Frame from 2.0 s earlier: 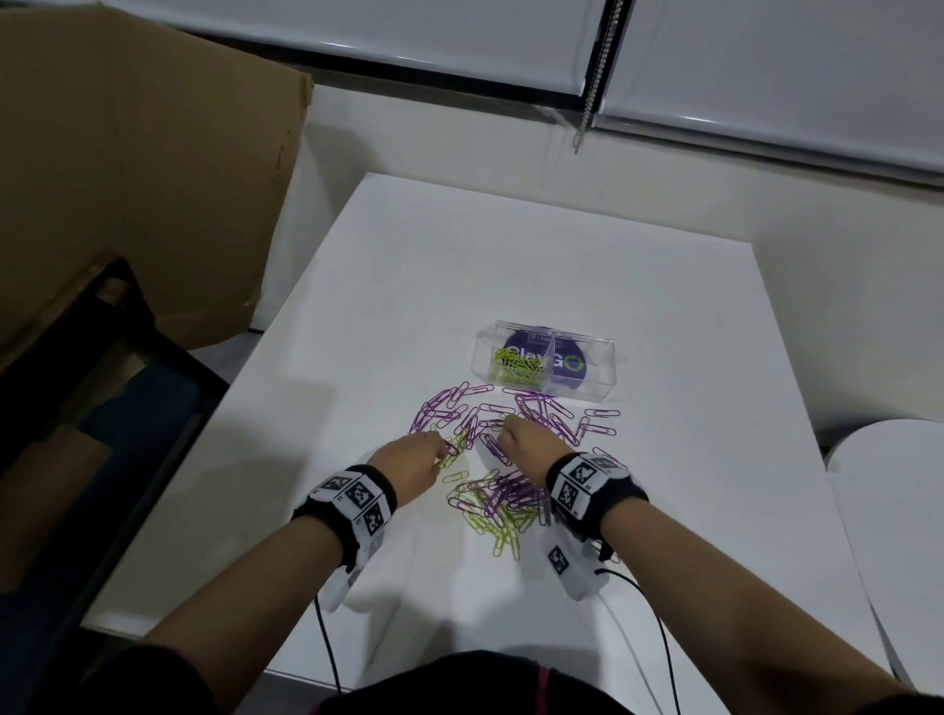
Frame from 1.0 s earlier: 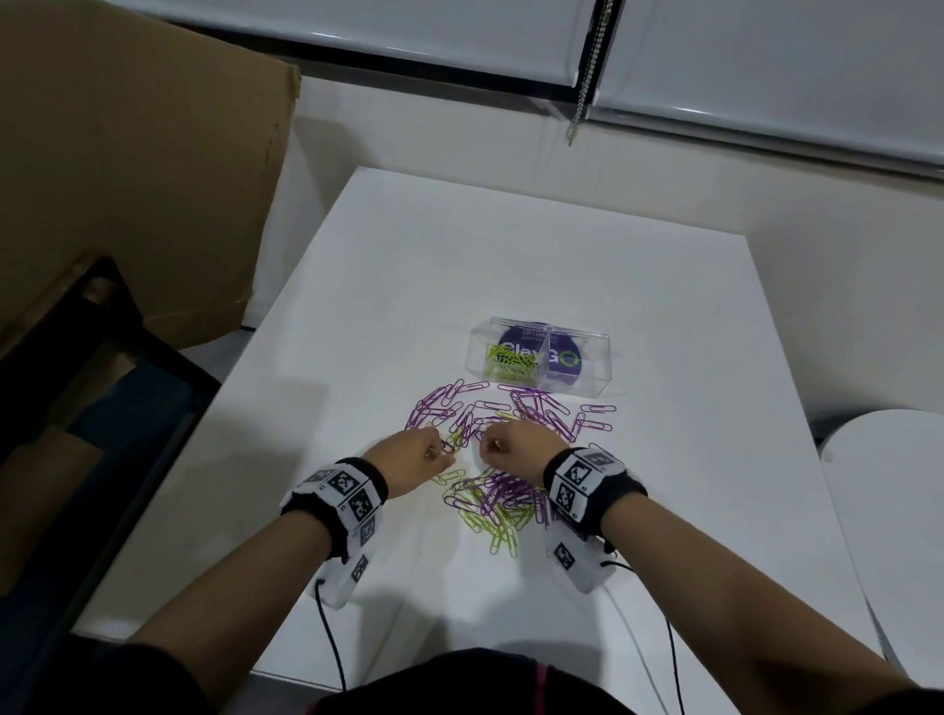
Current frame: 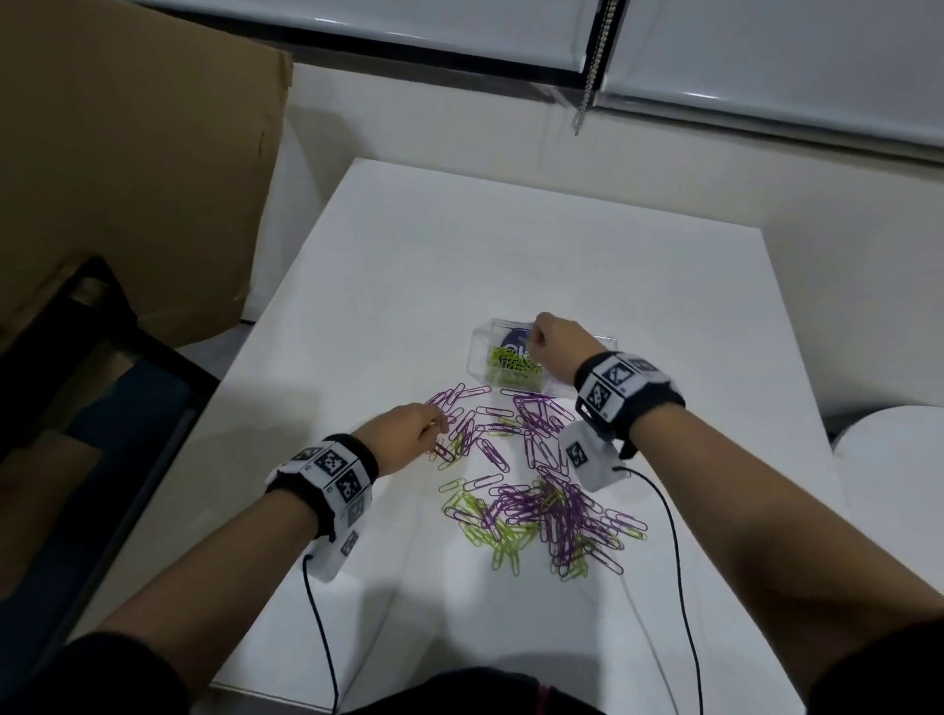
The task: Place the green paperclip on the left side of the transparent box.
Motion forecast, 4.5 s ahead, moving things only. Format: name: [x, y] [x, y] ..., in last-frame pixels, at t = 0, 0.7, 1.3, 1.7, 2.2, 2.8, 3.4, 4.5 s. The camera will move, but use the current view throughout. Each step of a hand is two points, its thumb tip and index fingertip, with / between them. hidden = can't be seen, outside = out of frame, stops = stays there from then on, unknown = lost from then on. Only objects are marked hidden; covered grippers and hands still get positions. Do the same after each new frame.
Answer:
left hand: [435, 425]/[444, 428] [530, 355]/[532, 343] [510, 424]/[501, 416] [499, 427]/[498, 429] [509, 428]/[504, 428] [499, 426]/[495, 430] [520, 454]/[522, 443] [537, 466]/[512, 475]
right hand: [534, 336]/[534, 343] [552, 382]/[541, 382] [553, 427]/[551, 427] [533, 413]/[548, 414] [570, 420]/[571, 427] [529, 414]/[529, 418] [545, 500]/[543, 486] [551, 483]/[559, 475]

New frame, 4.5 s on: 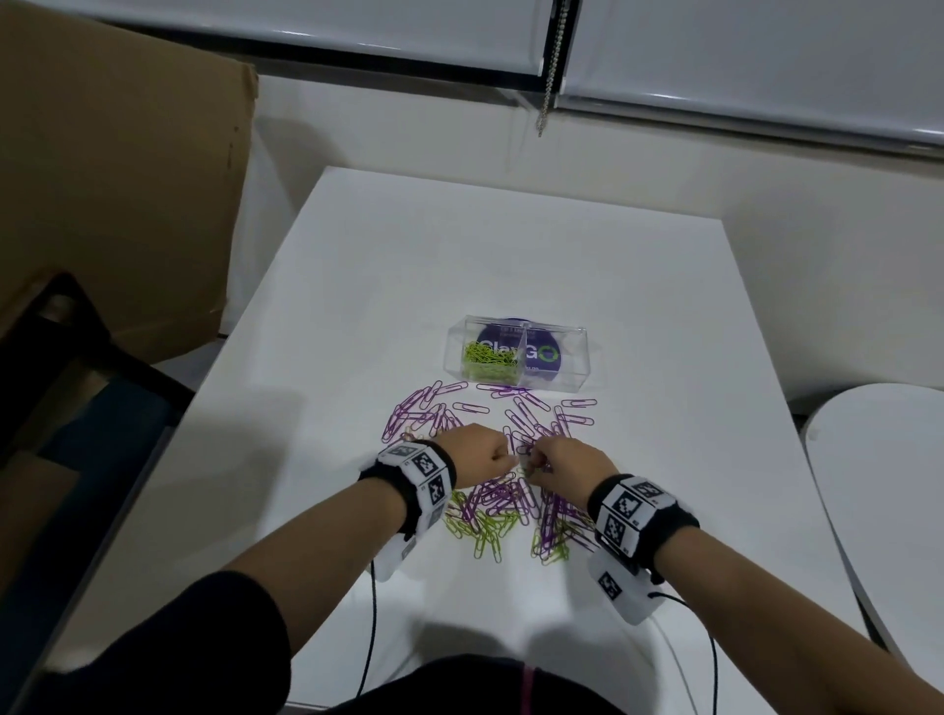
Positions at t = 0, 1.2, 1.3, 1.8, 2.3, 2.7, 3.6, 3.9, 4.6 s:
small bunch of green paperclips: [534, 464] [575, 456] [573, 457] hidden hidden hidden [572, 445] [585, 464] hidden
left hand: [513, 455]/[490, 465] [524, 468]/[520, 456] [542, 479]/[537, 458] [527, 462]/[540, 453] [485, 458]/[513, 445] [452, 418]/[451, 439] [421, 421]/[427, 440] [423, 406]/[408, 431] [433, 427]/[414, 436]
right hand: [529, 472]/[536, 464] [570, 430]/[565, 444] [577, 438]/[574, 443] [572, 456]/[596, 470] [592, 499]/[600, 502] [539, 459]/[550, 464] [576, 442]/[572, 459] [587, 458]/[566, 462] [561, 467]/[568, 479]

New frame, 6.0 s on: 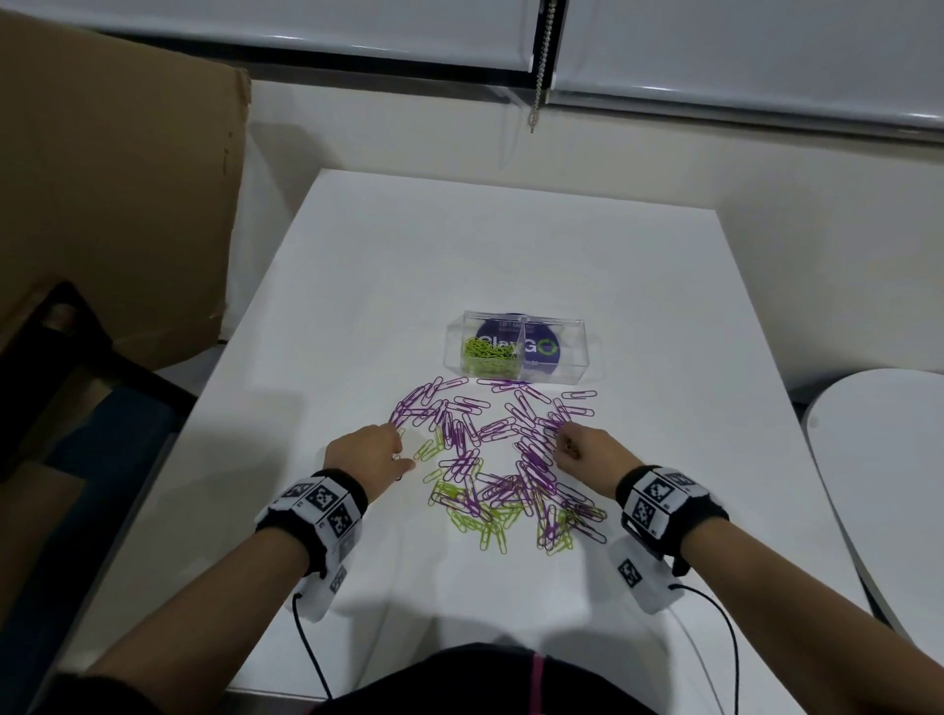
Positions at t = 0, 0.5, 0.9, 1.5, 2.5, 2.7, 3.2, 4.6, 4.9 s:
small bunch of green paperclips: [568, 445] hidden hidden hidden [587, 446] hidden hidden [493, 342] hidden
small bunch of green paperclips: [429, 448] [429, 448] [429, 448] [429, 448] [397, 443] [395, 441] hidden hidden [503, 349]
left hand: [410, 452]/[395, 443] [399, 442]/[382, 448] [407, 458]/[388, 463] [417, 418]/[409, 424] [408, 442]/[409, 442] [396, 441]/[416, 440] [441, 441]/[424, 431] [440, 342]/[442, 359] [504, 326]/[501, 343]
right hand: [556, 452]/[563, 453] [588, 459]/[574, 463] [573, 510]/[584, 501] [557, 429]/[567, 437] [587, 457]/[579, 457] [585, 463]/[573, 475] [562, 476]/[573, 476] [516, 323]/[507, 322] [560, 421]/[553, 418]

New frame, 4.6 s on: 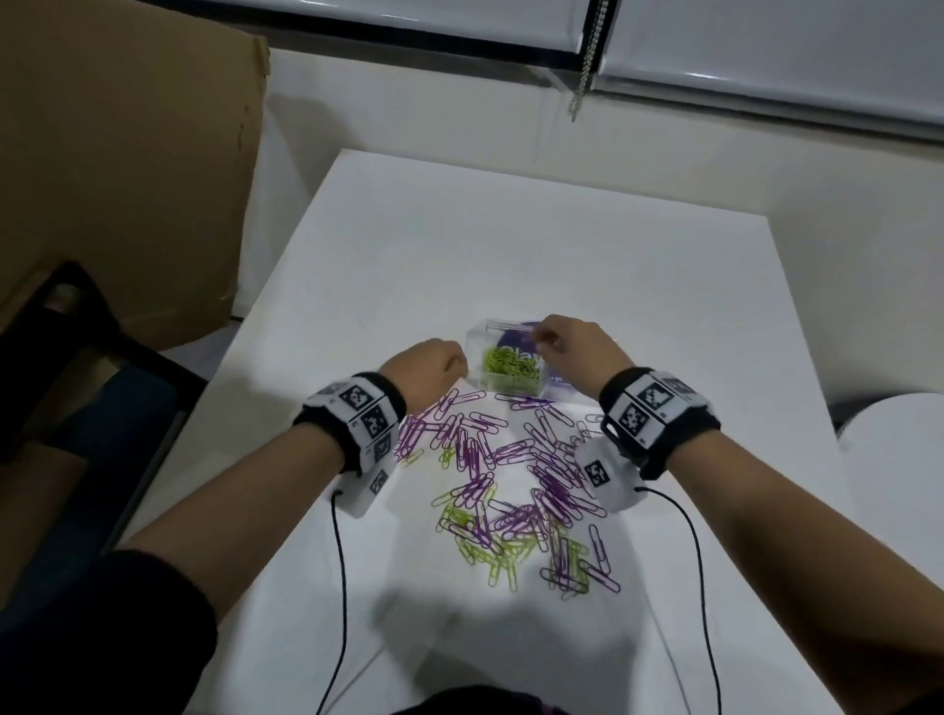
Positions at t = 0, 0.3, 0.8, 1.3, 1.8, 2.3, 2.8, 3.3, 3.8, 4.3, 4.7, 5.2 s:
left hand: [459, 356]/[460, 373] [530, 343]/[525, 359] [465, 445]/[437, 436] [455, 447]/[450, 435] [442, 449]/[449, 443] [433, 449]/[450, 440] [426, 442]/[441, 447] [442, 462]/[446, 465] [446, 496]/[445, 490] [427, 468]/[440, 480] [461, 529]/[460, 511] [470, 466]/[470, 462]
right hand: [543, 340]/[533, 337] [583, 449]/[575, 444] [548, 475]/[552, 464] [542, 471]/[533, 456] [492, 472]/[494, 466] [510, 478]/[509, 472] [523, 456]/[520, 454] [503, 477]/[498, 475] [510, 475]/[494, 470] [534, 490]/[534, 479] [485, 530]/[494, 515] [531, 476]/[536, 469]

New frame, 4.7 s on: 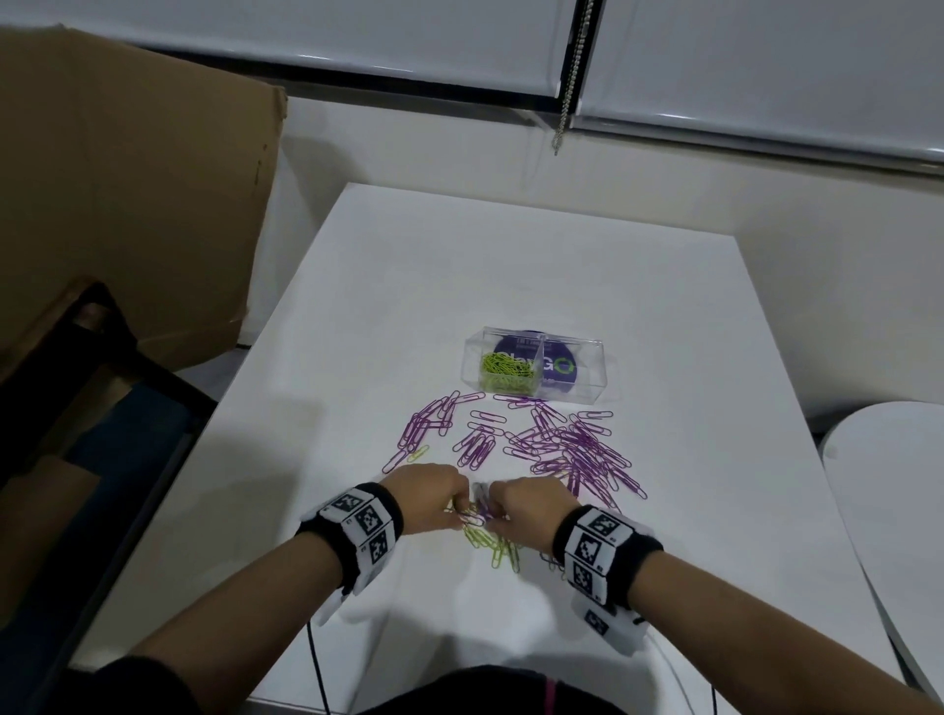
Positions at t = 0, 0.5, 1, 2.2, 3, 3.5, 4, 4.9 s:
bunch of green paperclips: [461, 507] [461, 507] [461, 507] [445, 482] hidden hidden hidden hidden
bunch of green paperclips: hidden [518, 525] [518, 525] [517, 521] [544, 467] [539, 480] hidden hidden
left hand: [466, 516]/[463, 502] [473, 456]/[472, 454] [461, 528]/[453, 476] [450, 472]/[448, 490] [478, 488]/[485, 464] [474, 469]/[475, 476] [469, 508]/[489, 474] [448, 497]/[444, 486]
right hand: [487, 515]/[496, 504] [529, 465]/[533, 461] [517, 467]/[522, 462] [511, 514]/[526, 493] [552, 473]/[545, 475] [539, 466]/[540, 490] [522, 506]/[526, 506] [475, 545]/[502, 510]

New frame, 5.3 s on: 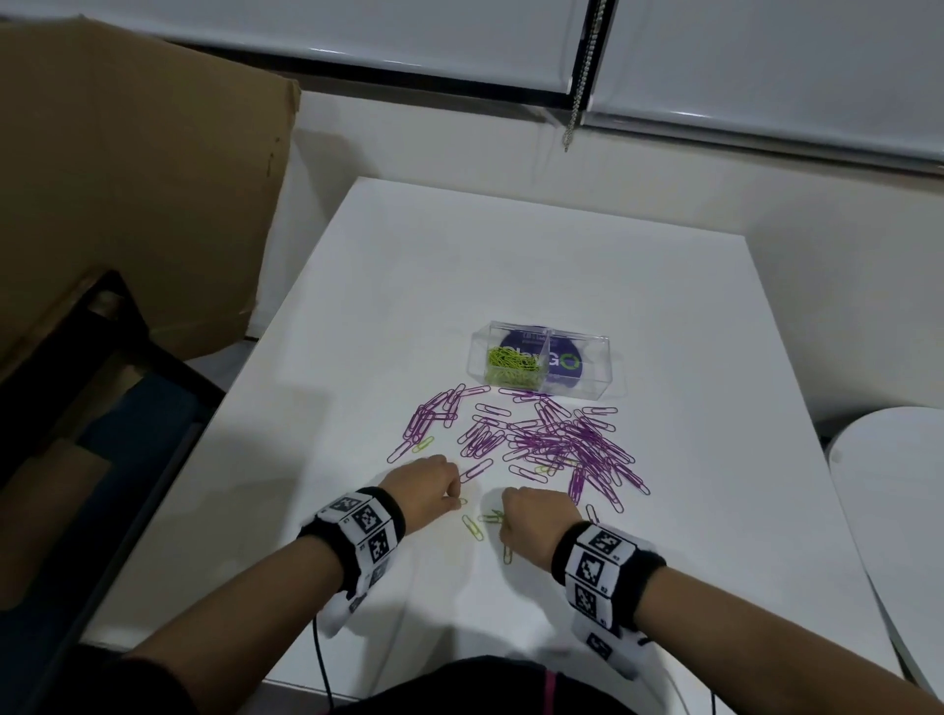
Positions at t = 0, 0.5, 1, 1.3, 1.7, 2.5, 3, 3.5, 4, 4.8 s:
green paperclip: [472, 526] [472, 526] [472, 526] [472, 526] [472, 526] [472, 526] [495, 528] [504, 498] hidden hidden
green paperclip: [493, 517] [493, 517] [493, 517] [493, 517] [493, 517] [493, 517] [486, 518] [503, 497] hidden hidden
bunch of green paperclips: hidden [460, 416] [498, 331] [513, 356] hidden hidden hidden hidden hidden hidden
bunch of green paperclips: hidden [538, 375] [512, 356] hidden hidden hidden hidden hidden hidden hidden
bunch of green paperclips: [503, 519] [538, 375] [512, 356] hidden hidden hidden hidden hidden hidden hidden
left hand: [462, 494]/[453, 490] [458, 414]/[466, 421] [492, 329]/[502, 328] [493, 349]/[505, 334] [432, 442]/[428, 431] [461, 481]/[485, 484] [492, 517]/[491, 512] [501, 481]/[505, 488] [530, 476]/[490, 490] [515, 559]/[535, 515]
right hand: [509, 513]/[509, 506] [532, 374]/[544, 383] [534, 337]/[522, 335] [572, 427]/[564, 426] [587, 511]/[580, 488] [554, 493]/[562, 495] [571, 492]/[570, 496] [599, 469]/[598, 475] [605, 516]/[622, 517] [620, 515]/[625, 497]

